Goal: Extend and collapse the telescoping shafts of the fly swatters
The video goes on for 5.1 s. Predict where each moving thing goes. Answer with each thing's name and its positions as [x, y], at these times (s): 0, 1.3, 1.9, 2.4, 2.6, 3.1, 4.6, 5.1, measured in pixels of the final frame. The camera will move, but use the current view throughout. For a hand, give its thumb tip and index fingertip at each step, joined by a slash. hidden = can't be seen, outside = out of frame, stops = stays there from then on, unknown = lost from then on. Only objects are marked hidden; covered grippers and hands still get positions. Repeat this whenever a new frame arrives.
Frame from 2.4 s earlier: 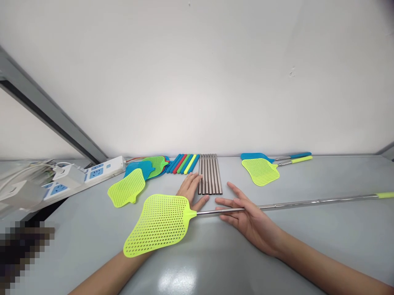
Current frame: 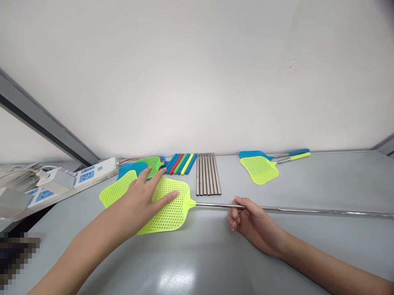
lime green telescoping fly swatter: [247, 207] [258, 203] [266, 202] [268, 200] [268, 201] [274, 203] [279, 216] [278, 211]
left hand: [170, 199]/[173, 186] [188, 190]/[188, 189] [194, 203]/[191, 196] [198, 215]/[192, 205] [199, 218]/[195, 210] [203, 221]/[202, 215] [211, 214]/[208, 195] [215, 222]/[208, 192]
right hand: [238, 197]/[239, 216] [243, 195]/[246, 219] [244, 195]/[247, 223] [243, 195]/[248, 228] [243, 195]/[248, 229] [242, 196]/[241, 229] [233, 207]/[241, 247] [233, 205]/[240, 243]

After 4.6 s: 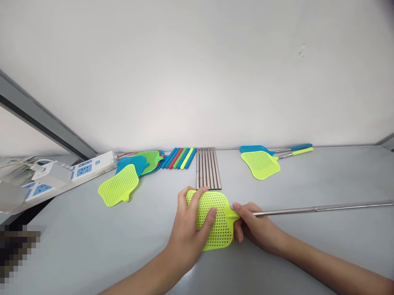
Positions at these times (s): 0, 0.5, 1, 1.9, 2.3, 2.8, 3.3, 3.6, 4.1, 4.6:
lime green telescoping fly swatter: [281, 212] [279, 207] [281, 206] [280, 205] [280, 202] stops
left hand: [211, 209]/[208, 191] [215, 217]/[208, 187] [230, 243]/[214, 191] [233, 248]/[217, 193] [230, 240]/[219, 194] [229, 238]/[220, 192] [228, 238]/[224, 194] [229, 239]/[225, 196] unknown
right hand: [234, 203]/[241, 242] [234, 201]/[240, 238] [235, 199]/[241, 236] [235, 199]/[243, 236] [235, 199]/[243, 234] [236, 197]/[242, 233] [236, 197]/[242, 233] stops

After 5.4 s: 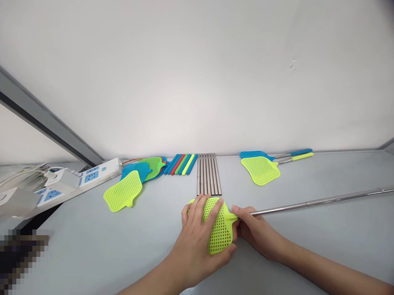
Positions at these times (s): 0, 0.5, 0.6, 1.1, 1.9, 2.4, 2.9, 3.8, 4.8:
lime green telescoping fly swatter: [280, 209] [278, 213] [278, 213] [273, 214] [248, 202] [238, 202] [235, 204] [230, 205] [232, 209]
left hand: [229, 245]/[225, 204] [223, 243]/[224, 204] [223, 243]/[227, 205] [214, 241]/[223, 208] [194, 212]/[191, 224] [198, 214]/[185, 226] [199, 210]/[202, 221] [196, 207]/[202, 210] [212, 213]/[210, 213]
right hand: [234, 205]/[237, 238] [232, 208]/[232, 239] [232, 208]/[232, 241] [230, 208]/[237, 239] [245, 189]/[261, 215] [254, 184]/[263, 210] [246, 190]/[258, 214] [246, 194]/[260, 221] [240, 197]/[250, 227]

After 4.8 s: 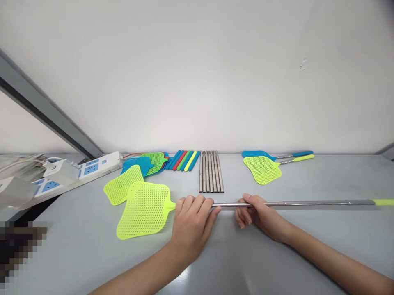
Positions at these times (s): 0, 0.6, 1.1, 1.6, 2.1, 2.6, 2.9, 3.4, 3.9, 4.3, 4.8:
lime green telescoping fly swatter: [235, 205] [235, 201] [234, 199] [235, 202] [237, 205] [236, 206] [236, 206] [236, 206] [235, 209] [236, 214] [241, 218]
left hand: [215, 209]/[213, 208] [212, 206]/[213, 205] [211, 206]/[214, 204] [209, 207]/[214, 205] [207, 207]/[215, 204] [205, 208]/[211, 207] [206, 208]/[211, 207] [206, 207]/[211, 207] [206, 214]/[207, 218] [206, 217]/[206, 223] [213, 221]/[213, 227]
right hand: [244, 193]/[253, 223] [245, 191]/[254, 217] [254, 185]/[262, 211] [251, 190]/[260, 216] [251, 191]/[257, 222] [249, 194]/[259, 227] [249, 194]/[257, 227] [248, 194]/[256, 227] [249, 193]/[256, 229] [248, 197]/[253, 235] [245, 202]/[247, 239]

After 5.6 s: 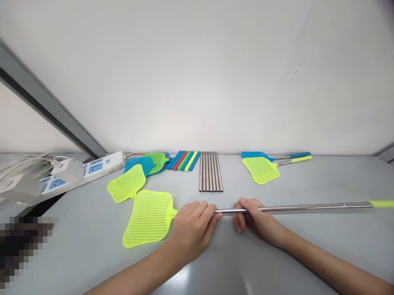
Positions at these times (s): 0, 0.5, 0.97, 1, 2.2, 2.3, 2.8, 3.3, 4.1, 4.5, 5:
lime green telescoping fly swatter: [237, 211] [237, 209] [235, 208] [235, 208] [234, 202] [234, 201] [234, 202] [235, 213] [239, 218] [241, 218] [238, 209]
left hand: [216, 216]/[214, 217] [214, 215]/[218, 209] [212, 212]/[217, 208] [212, 212]/[217, 208] [207, 202]/[206, 204] [207, 200]/[204, 203] [205, 204]/[195, 213] [207, 210]/[195, 223] [213, 220]/[205, 233] [216, 221]/[208, 234] [215, 213]/[205, 225]
right hand: [239, 198]/[245, 227] [239, 197]/[244, 224] [239, 197]/[243, 225] [239, 197]/[243, 225] [240, 194]/[246, 218] [241, 193]/[246, 218] [243, 193]/[246, 224] [245, 200]/[240, 245] [245, 202]/[237, 246] [243, 201]/[236, 245] [240, 195]/[236, 227]

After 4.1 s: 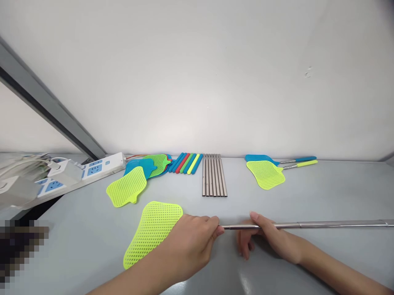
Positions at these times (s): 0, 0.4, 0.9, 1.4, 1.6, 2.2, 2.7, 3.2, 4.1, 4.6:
lime green telescoping fly swatter: [247, 227] [249, 227] [246, 217] [241, 208] [238, 207] [235, 207] [231, 197] [231, 194] [239, 206] [246, 211]
left hand: [219, 229]/[211, 242] [223, 230]/[214, 243] [222, 221]/[211, 234] [213, 210]/[203, 219] [208, 209]/[198, 219] [202, 212]/[190, 221] [195, 202]/[183, 211] [193, 199]/[182, 208] [200, 206]/[194, 218] [208, 212]/[205, 225]
right hand: [254, 209]/[246, 259] [252, 209]/[244, 257] [248, 202]/[244, 237] [249, 197]/[250, 224] [249, 197]/[252, 223] [259, 191]/[267, 221] [257, 187]/[269, 210] [264, 185]/[275, 206] [258, 194]/[264, 228] [255, 198]/[257, 235]

